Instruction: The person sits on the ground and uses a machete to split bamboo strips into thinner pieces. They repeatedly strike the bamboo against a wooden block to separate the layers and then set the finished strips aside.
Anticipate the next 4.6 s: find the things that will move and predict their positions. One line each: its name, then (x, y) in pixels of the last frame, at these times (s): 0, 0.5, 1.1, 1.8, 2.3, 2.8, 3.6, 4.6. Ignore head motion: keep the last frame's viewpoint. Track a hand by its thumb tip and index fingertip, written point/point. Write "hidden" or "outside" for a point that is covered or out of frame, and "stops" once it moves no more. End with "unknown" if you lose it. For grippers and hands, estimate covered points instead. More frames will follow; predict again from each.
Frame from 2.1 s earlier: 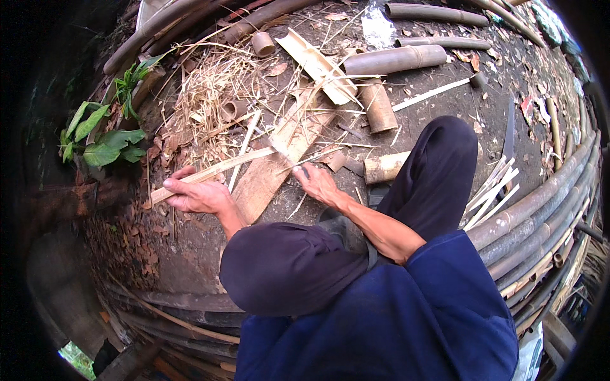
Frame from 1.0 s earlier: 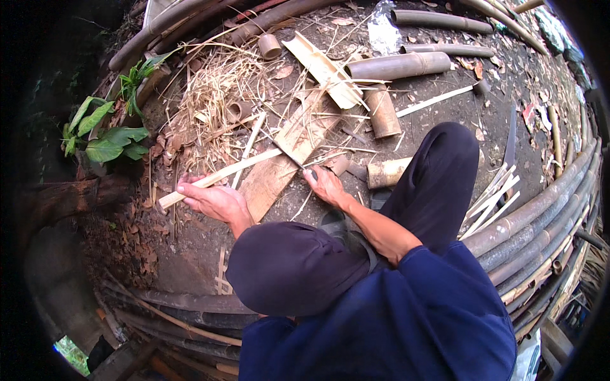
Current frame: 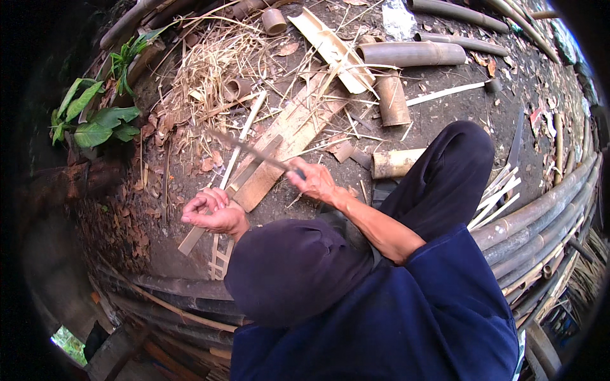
machete with black handle: (257, 154) (286, 137) (291, 141) (256, 144) (279, 146) (296, 128) (307, 65) (264, 101)
flat narrow bamboo strip: (232, 190) (194, 170) (215, 174) (217, 187) (212, 183) (218, 176) (226, 126) (296, 125)
left hand: (180, 221)/(201, 201) (205, 161)/(183, 170) (215, 161)/(225, 160) (215, 173)/(224, 169) (211, 170)/(219, 166) (214, 176)/(221, 159) (202, 117)/(215, 109) (282, 130)/(304, 130)
right hand: (288, 173)/(294, 170) (307, 158)/(313, 161) (308, 157)/(315, 160) (291, 168)/(297, 166) (299, 166)/(305, 163) (313, 150)/(319, 157) (337, 142)/(338, 127) (332, 156)/(309, 160)

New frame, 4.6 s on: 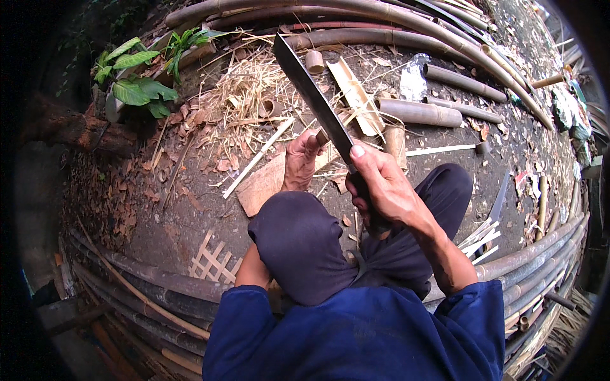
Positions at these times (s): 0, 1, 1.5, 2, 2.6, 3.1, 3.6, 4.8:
machete with black handle: (319, 105) (319, 81) (315, 94) (305, 101) (326, 122) (303, 109) (310, 134) (296, 157)
flat narrow bamboo strip: (321, 139) (320, 124) (315, 134) (320, 115) (346, 118) (338, 118) (340, 115) (275, 110)
left hand: (312, 137)/(325, 146) (317, 125)/(328, 135) (321, 142)/(314, 133) (301, 108)/(283, 87) (350, 74)/(343, 72) (270, 61)/(268, 53) (344, 114)/(328, 91) (235, 74)/(241, 86)
right hand: (355, 146)/(334, 155) (353, 149)/(341, 121) (348, 151)/(341, 123) (322, 144)/(330, 126) (337, 140)/(337, 133) (331, 154)/(331, 147) (327, 158)/(326, 151) (309, 156)/(323, 128)

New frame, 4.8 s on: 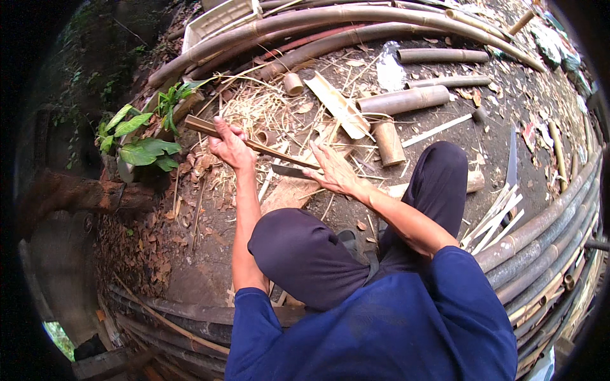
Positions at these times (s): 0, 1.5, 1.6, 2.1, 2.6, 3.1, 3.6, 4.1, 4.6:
machete with black handle: (295, 172) (295, 172) (295, 172) (295, 172) (295, 172) (295, 172) (295, 172) (295, 172) (320, 176)
flat narrow bamboo strip: (250, 144) (413, 143) (446, 143) (500, 220) (503, 217) hidden hidden hidden hidden
wide half-round bamboo section: (337, 106) (337, 106) (337, 106) (337, 106) (337, 106) (342, 103) (274, 77) (181, 181) (212, 193)
left hand: (216, 120)/(226, 128) (342, 130)/(337, 118) (336, 107)/(331, 85) (338, 149)/(338, 131) (333, 154)/(331, 136) (337, 158)/(335, 138) (163, 113)/(185, 115) (144, 188)/(166, 164) (188, 195)/(199, 176)
right hand: (307, 172)/(314, 143) (441, 153)/(449, 151) (453, 165)/(458, 165) (475, 233)/(484, 234) (421, 174)/(420, 170) (367, 127)/(369, 132) (341, 84)/(341, 99) (353, 148)/(358, 132) (349, 184)/(341, 160)

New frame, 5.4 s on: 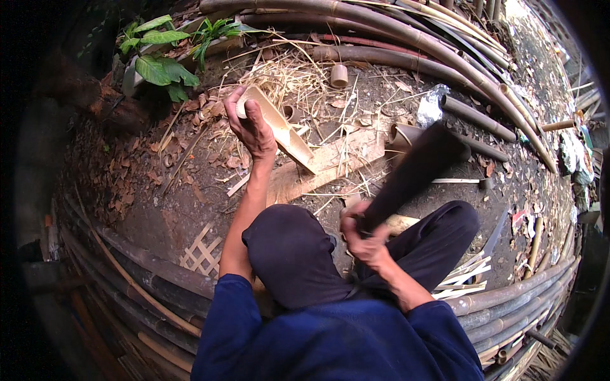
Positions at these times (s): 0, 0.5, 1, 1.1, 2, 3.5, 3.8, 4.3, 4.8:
machete with black handle: (405, 181) (333, 176) (364, 170) (371, 150) (346, 99) (334, 127) (345, 130) (342, 139) (406, 87)
wide half-round bamboo section: (276, 129) (280, 129) (299, 117) (304, 114) (333, 143) (329, 147) (336, 140) (338, 138) (390, 53)
left hand: (248, 102)/(244, 90) (250, 89)/(272, 82) (305, 96)/(272, 76) (312, 95)/(287, 80) (339, 136)/(335, 129) (336, 6)/outside (298, 15)/(299, 4) (299, 36)/(295, 28) (128, 69)/(126, 56)
right hand: (340, 219)/(351, 205) (350, 212)/(352, 203) (369, 218)/(373, 219) (371, 206)/(374, 209) (373, 156)/(364, 140) (359, 172)/(363, 159) (363, 165)/(366, 159) (359, 163)/(361, 158) (390, 150)/(390, 146)

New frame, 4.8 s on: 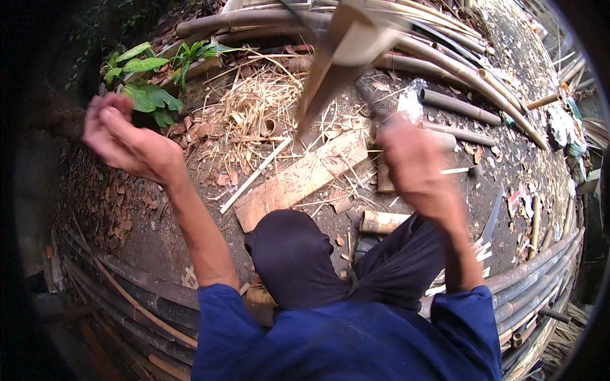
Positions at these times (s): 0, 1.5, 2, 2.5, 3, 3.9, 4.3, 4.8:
machete with black handle: (360, 86) (336, 152) (338, 125) (308, 114) (297, 119) (311, 154) (297, 179) (319, 199)
wide half-round bamboo section: (338, 57) (353, 119) stops
narrow brown bamboo slat: hidden (297, 136) (284, 140) (301, 147) (303, 146) (296, 150) (282, 160) (376, 157)
left hand: (111, 105)/(108, 94) (274, 93)/(278, 103) (281, 121)/(283, 115) (309, 144)/(310, 135) (312, 149)/(309, 132) (315, 93)/(311, 85) (293, 119)/(286, 116) (327, 166)/(320, 141)
right hand: (356, 149)/(357, 145) (354, 176)/(355, 168) (350, 171)/(353, 160) (346, 173)/(338, 151) (336, 179)/(334, 153) (328, 176)/(325, 158) (322, 192)/(318, 176) (323, 212)/(322, 198)

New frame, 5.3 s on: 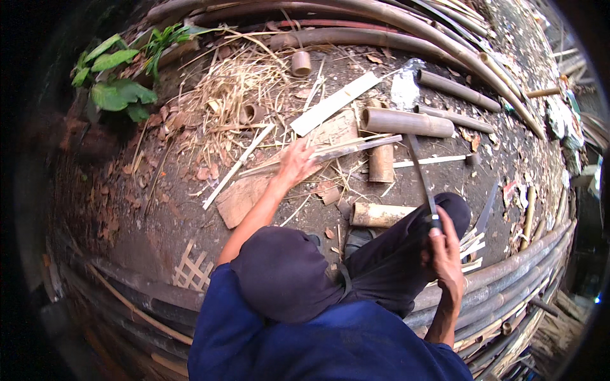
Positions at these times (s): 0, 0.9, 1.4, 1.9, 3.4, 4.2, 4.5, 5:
machete with black handle: (424, 186) (463, 169) (468, 172) (435, 145) (281, 115) (297, 137) (292, 139) (308, 164)
wide half-round bamboo section: (335, 103) (339, 100) (334, 103) (264, 96) (285, 152) (283, 155) (260, 131) (275, 136)
narrow brown bamboo slat: (348, 150) (197, 173) stops
thin pale bamboo slat: (286, 162) (227, 151) (227, 151) (227, 151) (227, 151) (227, 151) (227, 151) hidden
left hand: (314, 162)/(315, 150) (314, 134)/(310, 121) (316, 113)/(315, 112) (278, 94)/(261, 75) (297, 161)/(294, 143) (276, 27)/(263, 34) (268, 43)/(259, 34) (210, 148)/(231, 116)
right hand: (433, 230)/(436, 211) (462, 214)/(467, 202) (466, 217)/(473, 206) (427, 209)/(439, 186) (326, 204)/(331, 169) (338, 192)/(332, 163) (316, 169)/(311, 143) (309, 173)/(312, 166)

